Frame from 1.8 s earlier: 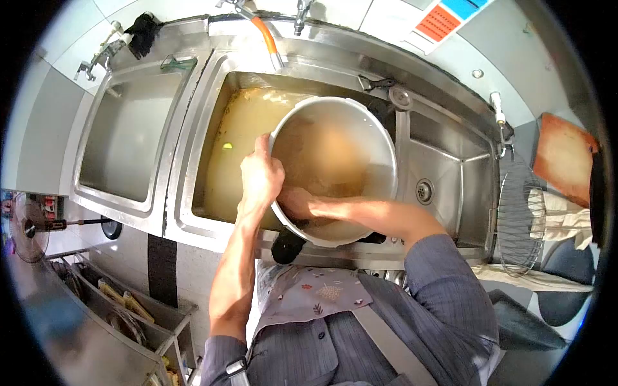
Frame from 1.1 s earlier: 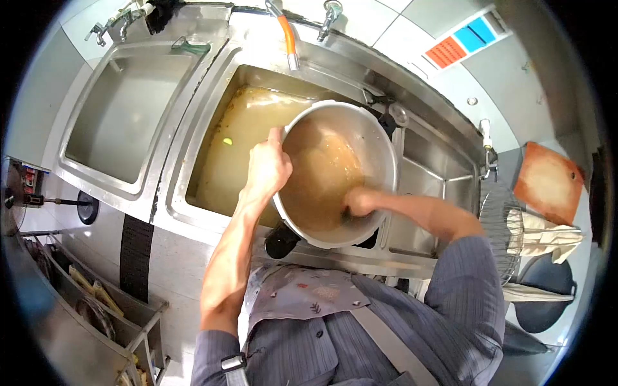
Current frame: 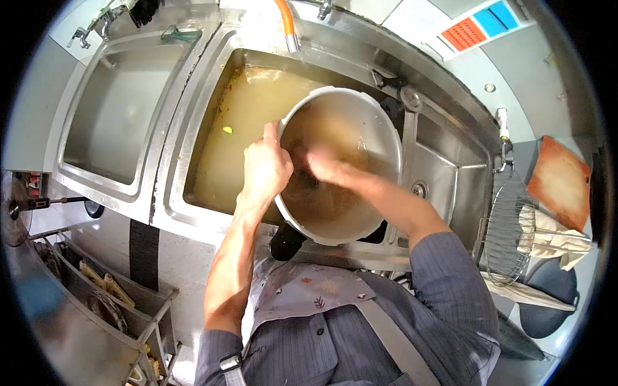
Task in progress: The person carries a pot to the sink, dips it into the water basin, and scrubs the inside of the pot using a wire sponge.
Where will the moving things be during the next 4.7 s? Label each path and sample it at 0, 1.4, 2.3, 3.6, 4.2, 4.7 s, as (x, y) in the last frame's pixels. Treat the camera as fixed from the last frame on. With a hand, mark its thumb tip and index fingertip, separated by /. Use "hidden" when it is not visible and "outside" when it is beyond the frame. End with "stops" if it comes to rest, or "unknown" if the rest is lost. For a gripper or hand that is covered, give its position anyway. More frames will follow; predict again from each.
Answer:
steel wire sponge: (305, 174) (292, 156) (282, 175) (346, 188) (322, 210) (320, 143)
left hand: (275, 149)/(276, 118) (275, 152)/(275, 124) (303, 212)/(277, 192) (280, 174)/(264, 170) (274, 176)/(261, 168) (275, 177)/(263, 174)
right hand: (307, 161)/(303, 156) (293, 141)/(291, 137) (290, 175)/(279, 161) (348, 157)/(340, 158) (313, 198)/(317, 200) (331, 145)/(327, 133)

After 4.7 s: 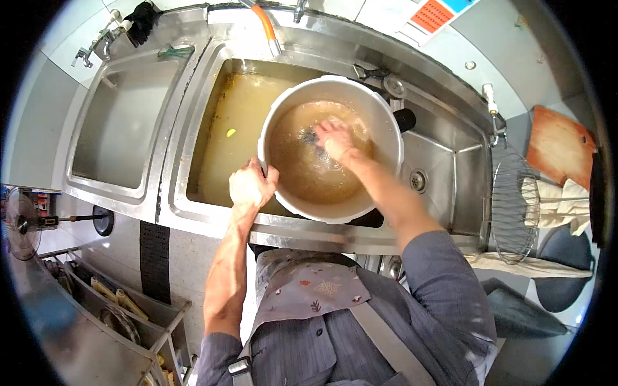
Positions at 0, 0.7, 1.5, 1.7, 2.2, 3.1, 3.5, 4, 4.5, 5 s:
large metal pot with black handles: (331, 150) (329, 150) (322, 144) (322, 143) (327, 147) (328, 142) (324, 137) (326, 133) (321, 137) (313, 136)
steel wire sponge: (313, 139) (287, 155) (277, 156) (299, 101) (301, 188) (354, 139) (293, 159) (354, 160) (392, 94) (383, 88)
left hand: (269, 169)/(258, 167) (269, 170)/(257, 168) (265, 168)/(253, 167) (266, 166)/(255, 168) (270, 167)/(257, 166) (271, 166)/(258, 168) (270, 164)/(257, 166) (269, 161)/(257, 165) (261, 159)/(247, 165) (255, 143)/(254, 155)
right hand: (323, 139)/(318, 129) (293, 150)/(288, 147) (281, 159)/(275, 152) (307, 121)/(300, 113) (295, 175)/(293, 177) (353, 141)/(351, 133) (291, 157)/(288, 143) (357, 163)/(356, 155) (393, 90)/(391, 78) (381, 84)/(379, 73)

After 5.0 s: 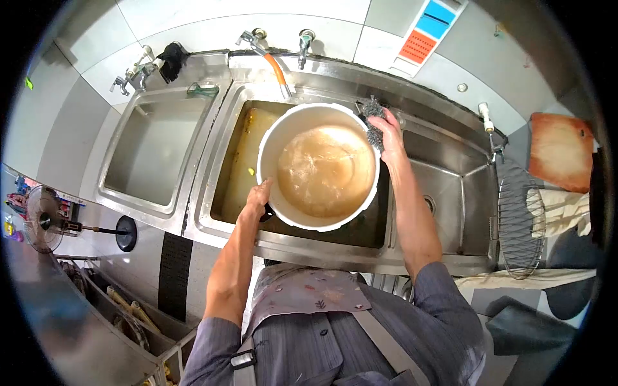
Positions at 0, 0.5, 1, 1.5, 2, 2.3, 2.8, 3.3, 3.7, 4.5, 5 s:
large metal pot with black handles: (319, 167) (317, 157) (321, 154) (297, 157) (306, 157) (306, 158) (330, 148) (320, 163) (330, 167) (335, 173) (336, 175)
steel wire sponge: (374, 122) (347, 94) (300, 84) (230, 109) (201, 119) (204, 120) (337, 77) (399, 124) (405, 137) (351, 146) (328, 202)
left hand: (270, 174)/(270, 185) (279, 158)/(294, 171) (304, 154)/(327, 160) (310, 157)/(328, 153) (324, 155)/(342, 159) (322, 153)/(344, 165) (320, 166)/(325, 166) (277, 177)/(279, 178) (277, 181)/(275, 188) (281, 192)/(275, 201) (280, 192)/(275, 200)
right hand: (371, 118)/(370, 108) (341, 87)/(343, 72) (287, 86)/(297, 66) (222, 118)/(230, 85) (202, 124)/(196, 99) (199, 128)/(201, 97) (324, 74)/(332, 41) (401, 119)/(390, 100) (405, 132)/(400, 118) (352, 151)/(358, 138) (323, 209)/(328, 211)

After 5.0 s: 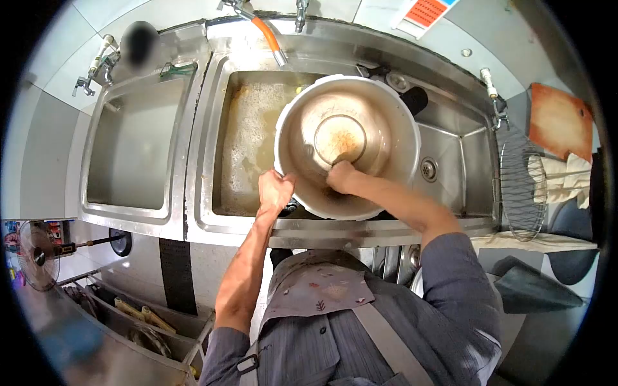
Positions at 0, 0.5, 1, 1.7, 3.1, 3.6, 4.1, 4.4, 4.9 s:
steel wire sponge: (336, 174) (315, 156) (344, 171) (318, 180) (358, 118) (337, 188) (329, 194) (383, 133) (383, 129)
right hand: (332, 182)/(337, 183) (325, 151)/(323, 146) (348, 163)/(350, 163) (324, 174)/(324, 171) (358, 121)/(360, 118) (340, 181)/(341, 180) (339, 191)/(328, 183) (380, 157)/(380, 151) (383, 145)/(381, 141)

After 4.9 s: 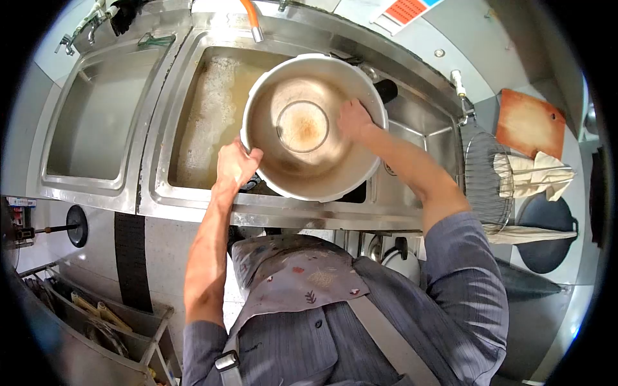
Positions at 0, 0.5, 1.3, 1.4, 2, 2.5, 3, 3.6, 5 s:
steel wire sponge: (350, 114) (343, 126) (290, 176) (296, 179) (330, 153) (270, 157) (277, 103) (271, 92) (291, 83)
right hand: (348, 129)/(347, 126) (344, 140)/(344, 136) (301, 170)/(300, 171) (298, 167)/(298, 166) (332, 154)/(329, 151) (275, 152)/(270, 150) (284, 96)/(282, 100) (282, 85)/(289, 78) (294, 81)/(292, 80)

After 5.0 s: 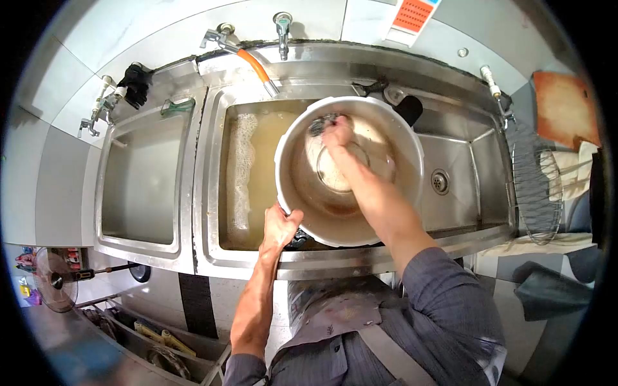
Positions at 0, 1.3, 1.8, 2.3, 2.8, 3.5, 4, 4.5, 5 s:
large metal pot with black handles: (349, 171) (347, 156) stops
steel wire sponge: (322, 124) (298, 146) (328, 204) (362, 201) (379, 191) (324, 196) (323, 169) (338, 157) (342, 172)
left hand: (296, 212)/(295, 207) (302, 197)/(297, 192) stops
right hand: (323, 121)/(322, 121) (312, 154)/(304, 147) (328, 194)/(328, 193) (351, 190)/(351, 190) (359, 179)/(361, 179) (319, 186)/(318, 183) (327, 165)/(324, 162) (341, 160)/(334, 155) (342, 169)/(335, 166)

